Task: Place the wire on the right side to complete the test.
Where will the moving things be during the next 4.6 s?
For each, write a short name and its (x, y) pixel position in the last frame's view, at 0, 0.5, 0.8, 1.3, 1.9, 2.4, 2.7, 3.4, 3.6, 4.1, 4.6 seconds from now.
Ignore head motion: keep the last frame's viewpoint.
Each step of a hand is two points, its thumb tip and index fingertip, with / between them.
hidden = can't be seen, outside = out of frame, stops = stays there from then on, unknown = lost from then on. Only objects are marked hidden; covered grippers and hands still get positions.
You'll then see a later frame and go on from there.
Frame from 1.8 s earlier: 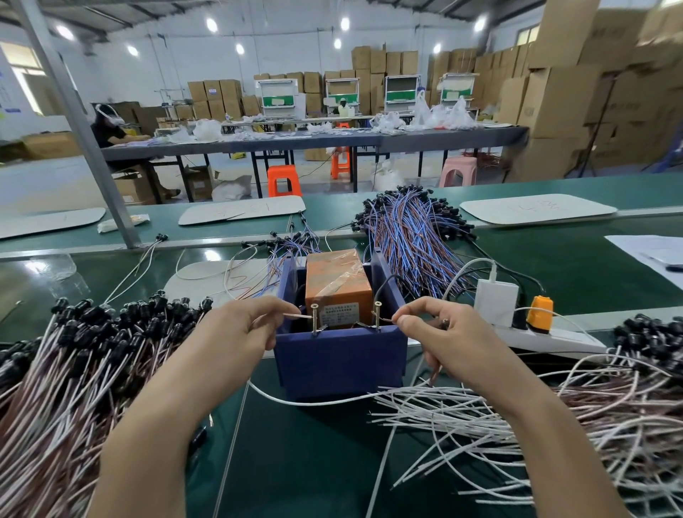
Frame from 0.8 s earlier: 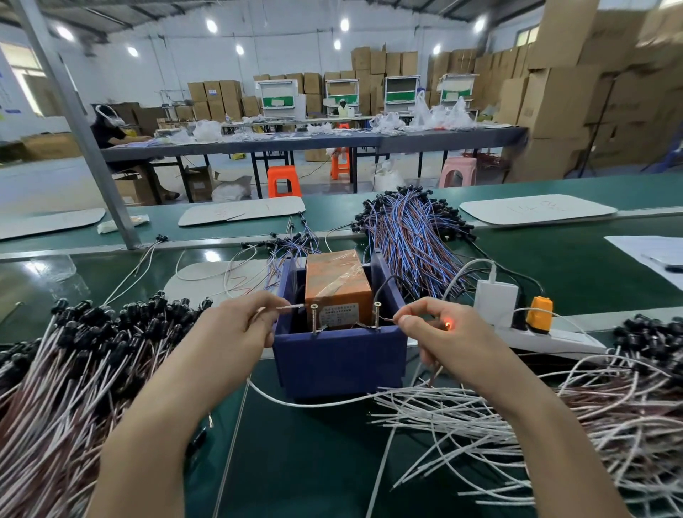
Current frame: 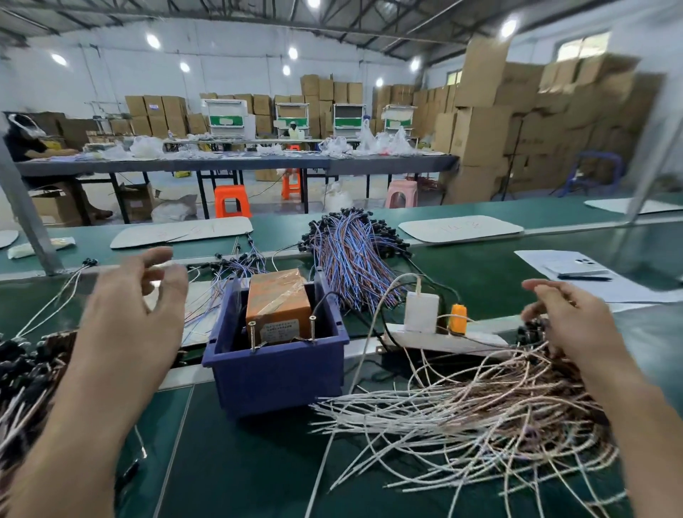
white and brown wire with black socket: hidden hidden hidden hidden hidden hidden hidden outside (190, 517) (306, 315) (265, 394)
left hand: (179, 256)/(172, 245) (167, 299)/(174, 299) (115, 331)/(114, 343) (140, 396)/(147, 413) (107, 369)/(135, 367) (42, 407)/(31, 382) (30, 365)/(15, 351) (340, 295)/(348, 264) (356, 317)/(357, 295) (205, 310)/(214, 318) (285, 354)/(286, 326)
right hand: (542, 285)/(525, 282) (507, 279)/(518, 255) (363, 258)/(344, 246) (338, 278)/(320, 270) (336, 281)/(318, 273) (319, 287)/(299, 277) (323, 284)/(304, 274) (336, 243)/(296, 236) (366, 244)/(335, 245) (404, 253)/(393, 239) (365, 233)/(345, 228)

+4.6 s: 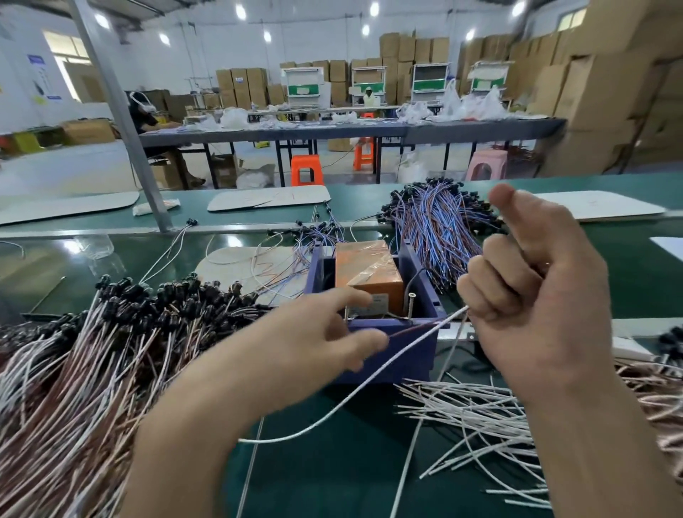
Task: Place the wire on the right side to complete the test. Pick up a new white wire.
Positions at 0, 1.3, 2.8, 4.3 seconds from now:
white and brown wire with black socket: (374, 376) (418, 334) (377, 363) (366, 401)
left hand: (390, 333)/(387, 302) (379, 254)/(397, 249) (242, 268)/(258, 261) (323, 302)/(339, 309)
right hand: (509, 199)/(488, 192) (386, 279)/(380, 256) (444, 289)/(437, 306) (436, 301)/(426, 311)

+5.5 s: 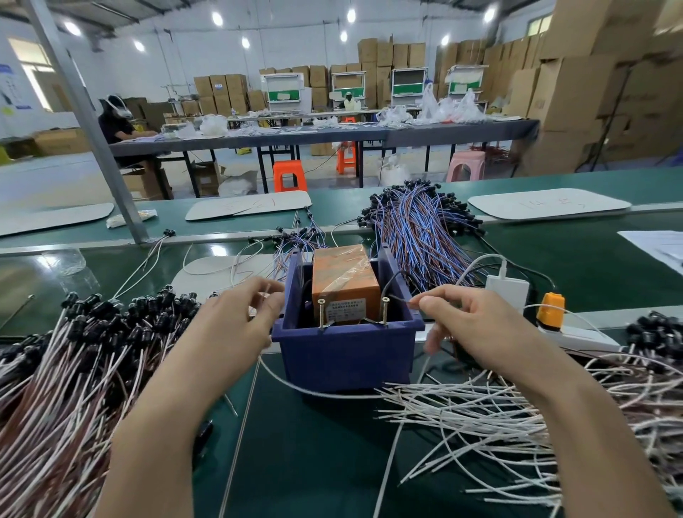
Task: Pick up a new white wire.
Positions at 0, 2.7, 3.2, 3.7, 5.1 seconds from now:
right hand: (419, 295)/(406, 305) (358, 275)/(340, 256) (405, 261)/(387, 245) (383, 268)/(363, 256) (490, 218)/(487, 215)

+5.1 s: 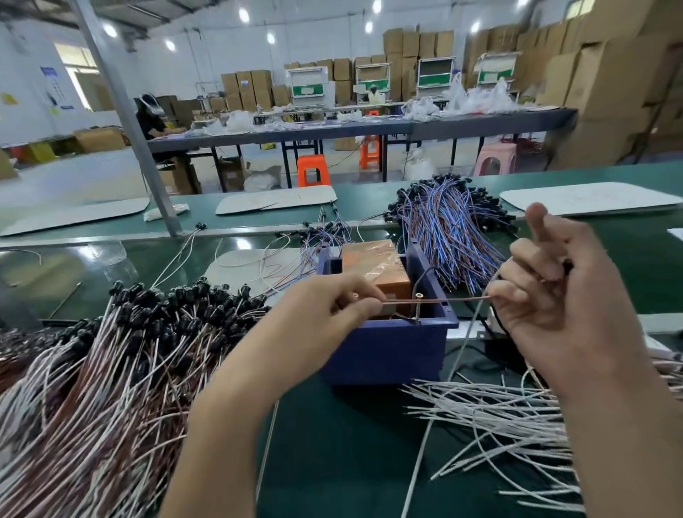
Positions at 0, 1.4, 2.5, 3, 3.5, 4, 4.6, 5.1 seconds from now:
white and brown wire with black socket: (438, 301) (450, 317) (442, 350) (425, 316) (427, 303) (418, 298) (414, 320) (414, 354)
left hand: (380, 301)/(387, 308) (476, 332)/(480, 333) (425, 332)/(441, 337) (320, 292)/(338, 292) (272, 280)/(280, 280) (279, 235)/(266, 248) (262, 267)/(285, 245) (316, 277)/(336, 273)
right hand: (534, 214)/(531, 210) (513, 202)/(489, 232) (406, 269)/(395, 295) (488, 225)/(458, 239) (515, 223)/(494, 233) (506, 233)/(486, 240) (484, 255)/(471, 257) (482, 264)/(479, 270)

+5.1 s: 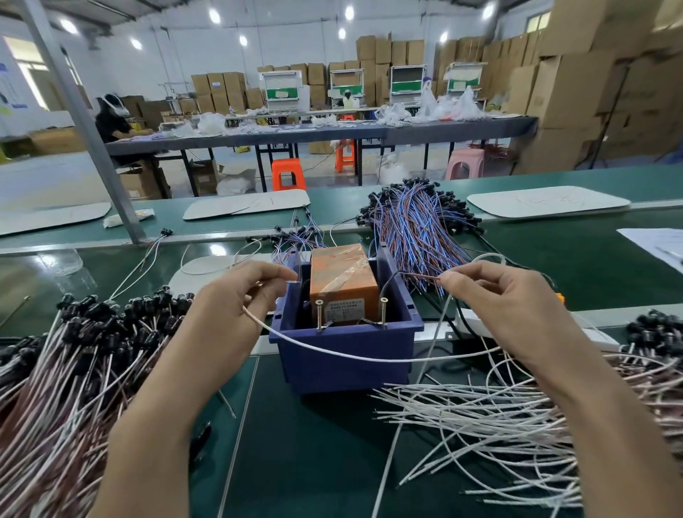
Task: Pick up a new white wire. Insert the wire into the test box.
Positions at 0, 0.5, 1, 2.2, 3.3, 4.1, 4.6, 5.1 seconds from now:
white and brown wire with black socket: (379, 360) (372, 368) (373, 369) (375, 373) (384, 351) (508, 327) (623, 329) hidden
left hand: (280, 284)/(299, 280) (297, 284)/(312, 286) (300, 288)/(312, 290) (298, 290)/(311, 293) (243, 308)/(270, 298) (493, 334)/(504, 330) (602, 341)/(592, 344) (543, 307)/(550, 302)
right hand: (443, 268)/(441, 274) (418, 278)/(417, 288) (422, 286)/(422, 291) (425, 289)/(422, 299) (447, 262)/(438, 282) (583, 228)/(594, 235) outside (596, 240)/(582, 216)

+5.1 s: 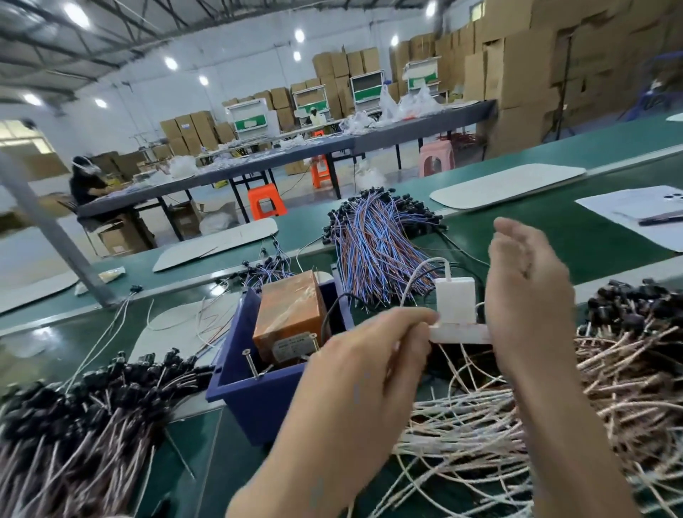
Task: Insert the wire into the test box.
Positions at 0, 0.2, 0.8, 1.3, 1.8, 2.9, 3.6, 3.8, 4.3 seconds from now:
white and brown wire with black socket: hidden hidden hidden hidden hidden outside (322, 315) (320, 316) (327, 317)
left hand: (439, 328)/(454, 316) (200, 317)/(221, 311) (149, 415)/(152, 395) (148, 413)/(163, 399) outside/(137, 514) (291, 319)/(264, 221) (239, 348)/(249, 351) (239, 345)/(250, 343) (203, 342)/(211, 351)
right hand: (505, 237)/(493, 213) (389, 255)/(382, 230) (295, 298)/(286, 290) (302, 299)/(286, 292) (267, 313)/(252, 307) (283, 267)/(243, 268) (433, 234)/(429, 248) (437, 235)/(432, 242) (447, 246)/(452, 250)

